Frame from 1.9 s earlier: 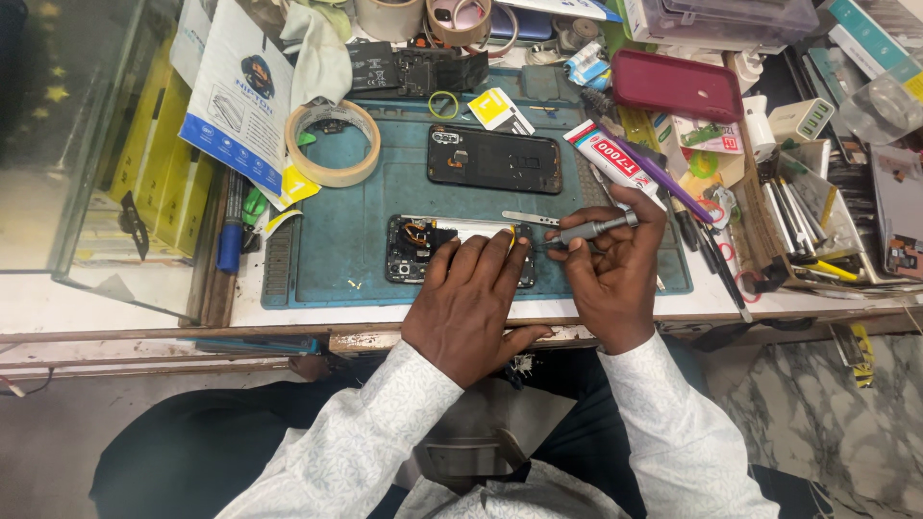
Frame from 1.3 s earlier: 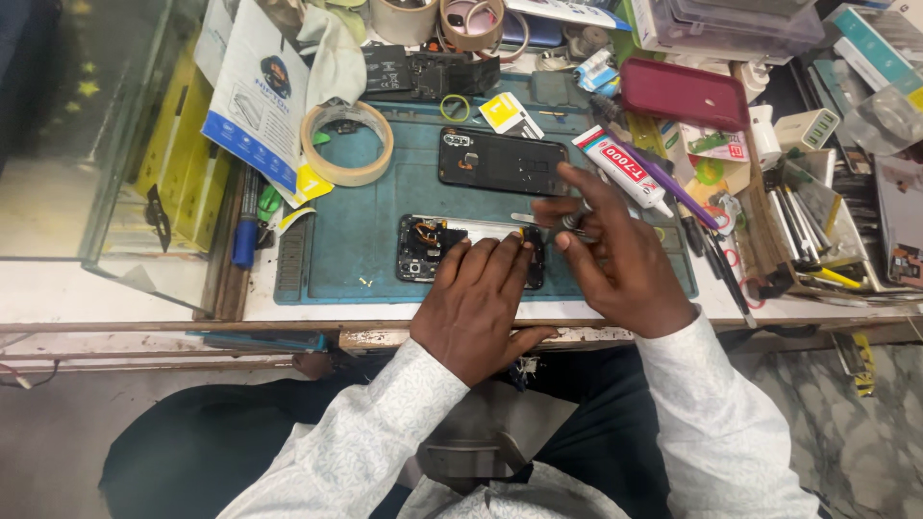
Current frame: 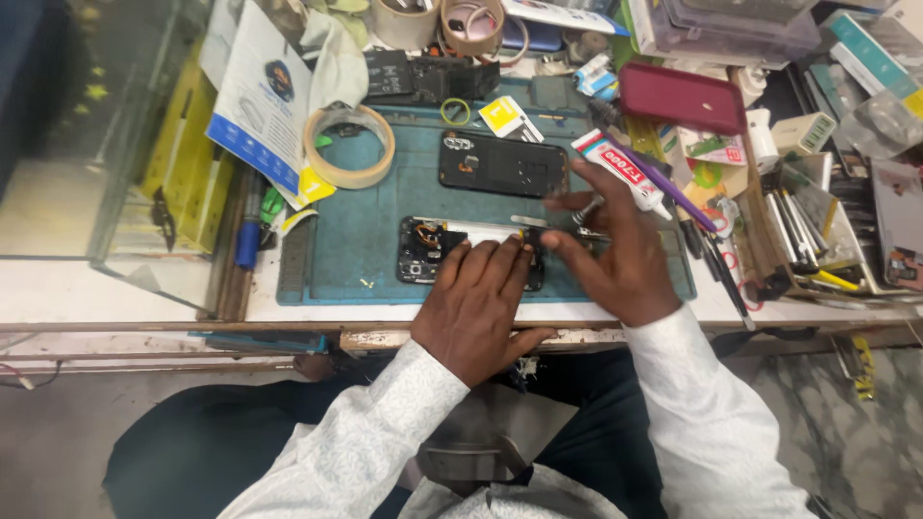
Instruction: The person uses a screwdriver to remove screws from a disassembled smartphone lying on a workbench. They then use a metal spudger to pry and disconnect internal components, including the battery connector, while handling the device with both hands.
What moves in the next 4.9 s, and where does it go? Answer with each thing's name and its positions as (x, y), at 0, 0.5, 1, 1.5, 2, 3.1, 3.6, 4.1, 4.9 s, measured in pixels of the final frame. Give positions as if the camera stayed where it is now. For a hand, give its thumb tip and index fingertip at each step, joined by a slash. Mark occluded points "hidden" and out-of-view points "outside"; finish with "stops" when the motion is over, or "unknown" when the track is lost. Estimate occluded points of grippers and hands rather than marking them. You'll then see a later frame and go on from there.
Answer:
gray precision screwdriver: (580, 218) (581, 221) (592, 206) (578, 162) (613, 181) (600, 237) (603, 235) (602, 234) (590, 245)
right hand: (549, 238)/(578, 170) (562, 238)/(584, 177) (572, 223)/(600, 161) (560, 173)/(594, 120) (590, 181)/(639, 132) (580, 239)/(622, 190) (583, 237)/(627, 190) (576, 239)/(623, 188) (569, 255)/(609, 200)

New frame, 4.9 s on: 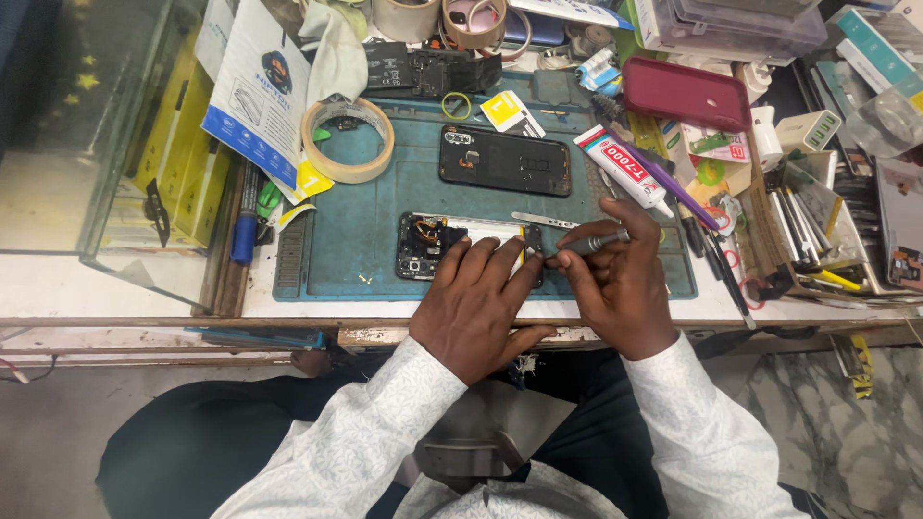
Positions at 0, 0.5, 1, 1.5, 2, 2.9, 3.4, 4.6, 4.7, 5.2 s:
gray precision screwdriver: (588, 245) (604, 242) (599, 240) (597, 242) (597, 241) (578, 241) (568, 241) (575, 232) (573, 241) (571, 240)
right hand: (567, 255)/(609, 200) (584, 248)/(637, 196) (578, 247)/(627, 194) (576, 249)/(625, 197) (576, 248)/(626, 195) (560, 254)/(590, 194) (550, 256)/(571, 191) (556, 248)/(576, 188) (560, 254)/(573, 195) (558, 257)/(565, 199)

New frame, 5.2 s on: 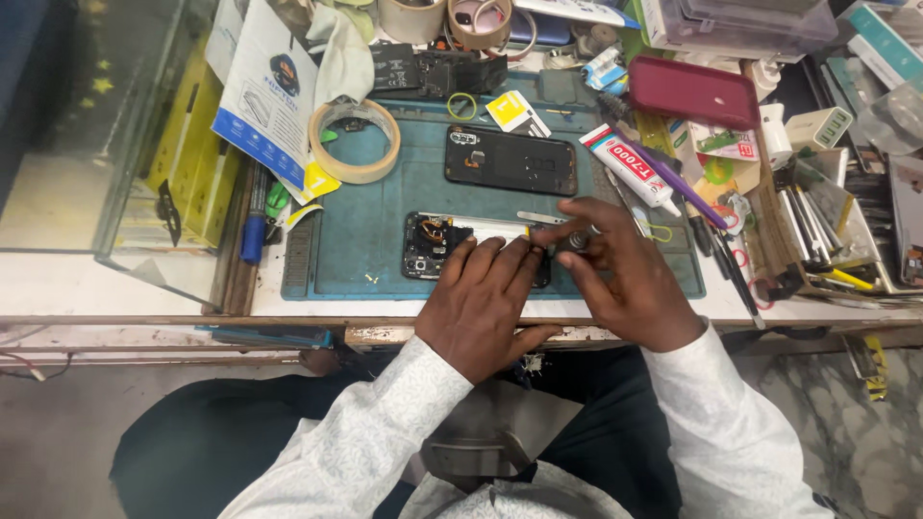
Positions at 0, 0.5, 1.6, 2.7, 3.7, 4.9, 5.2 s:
gray precision screwdriver: (575, 239) (575, 241) (565, 139) (593, 213) (587, 218) (568, 219) (567, 215)
left hand: (550, 332)/(530, 248) (551, 332)/(530, 250) (556, 333)/(537, 255) (553, 330)/(538, 269) stops
right hand: (562, 256)/(569, 198) (558, 252)/(565, 185) (544, 151)/(567, 94) (572, 222)/(612, 172) (562, 228)/(607, 170) (548, 225)/(571, 166) (549, 225)/(571, 168)

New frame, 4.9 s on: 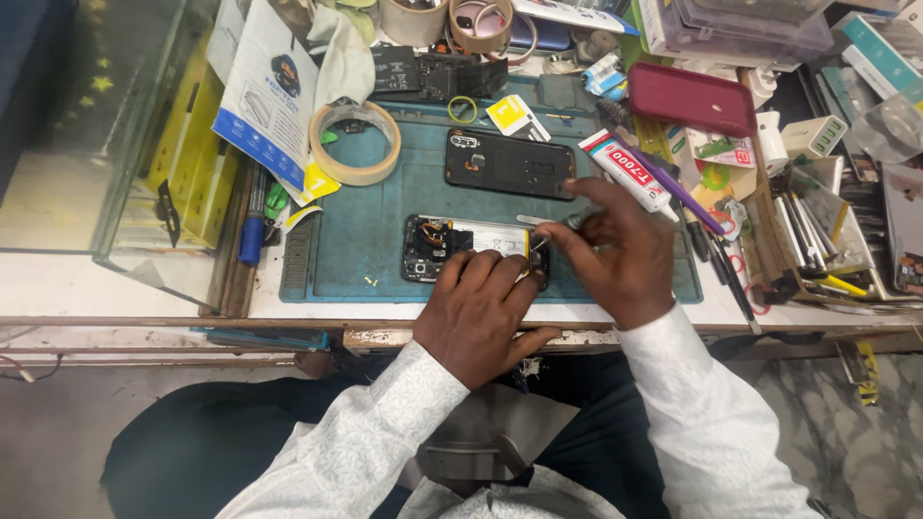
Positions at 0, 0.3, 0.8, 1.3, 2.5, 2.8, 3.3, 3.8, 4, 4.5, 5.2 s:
gray precision screwdriver: (568, 225) (566, 221) (564, 217) (566, 218) (574, 218) (580, 145) (578, 149) (606, 239) (598, 242) (610, 223) (621, 222)
left hand: (552, 335)/(535, 275) (551, 333)/(537, 272) (549, 333)/(535, 273) (551, 333)/(535, 272) (553, 335)/(535, 273) (556, 334)/(535, 274) (554, 334)/(536, 274) (549, 338)/(527, 279) (548, 336)/(527, 282) (551, 333)/(527, 280) (500, 307)/(497, 268)
right hand: (547, 230)/(571, 171) (548, 231)/(572, 173) (548, 231)/(568, 174) (544, 235)/(571, 176) (551, 234)/(584, 169) (561, 158)/(599, 103) (559, 161)/(595, 108) (584, 246)/(639, 195) (577, 250)/(628, 200) (588, 230)/(642, 184) (599, 225)/(654, 183)

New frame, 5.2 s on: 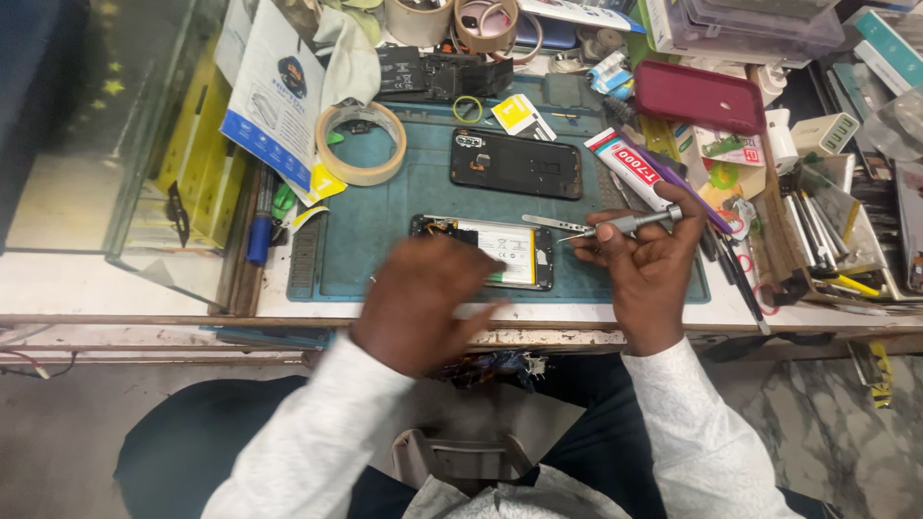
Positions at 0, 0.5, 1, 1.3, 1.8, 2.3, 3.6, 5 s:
gray precision screwdriver: (625, 223) (536, 205) (545, 218) (498, 223) (485, 241) (485, 243) (442, 267) (432, 263)
left hand: (501, 308)/(499, 269) (378, 249)/(395, 237) (410, 266)/(414, 256) (411, 264)/(412, 252) (414, 262)/(408, 254) (416, 263)/(406, 250) stops
right hand: (602, 226)/(658, 184) (517, 217)/(562, 161) (525, 230)/(566, 175) (478, 239)/(516, 177) (469, 261)/(496, 198) (471, 262)/(498, 203) (438, 298)/(427, 239) (425, 285)/(413, 221)

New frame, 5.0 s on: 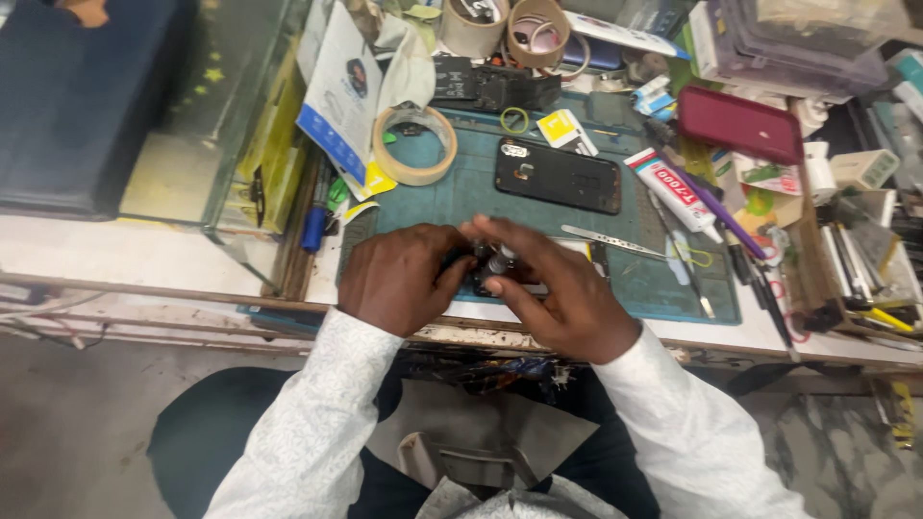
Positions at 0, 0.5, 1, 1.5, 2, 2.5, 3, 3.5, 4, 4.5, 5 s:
gray precision screwdriver: (495, 264) (380, 306) (345, 329) (318, 348) (613, 178) (632, 122) (636, 127) (637, 134) (640, 133) (596, 162) (580, 179)
left hand: (465, 263)/(458, 245) (356, 311)/(342, 293) unknown
right hand: (484, 284)/(482, 223) (382, 336)/(358, 284) (292, 432)/(261, 381) (325, 370)/(311, 310) (592, 184)/(641, 136) (611, 136)/(646, 79) (611, 142)/(650, 84) (613, 145)/(652, 91) (613, 142)/(655, 92) (577, 174)/(612, 126) (570, 187)/(604, 148)

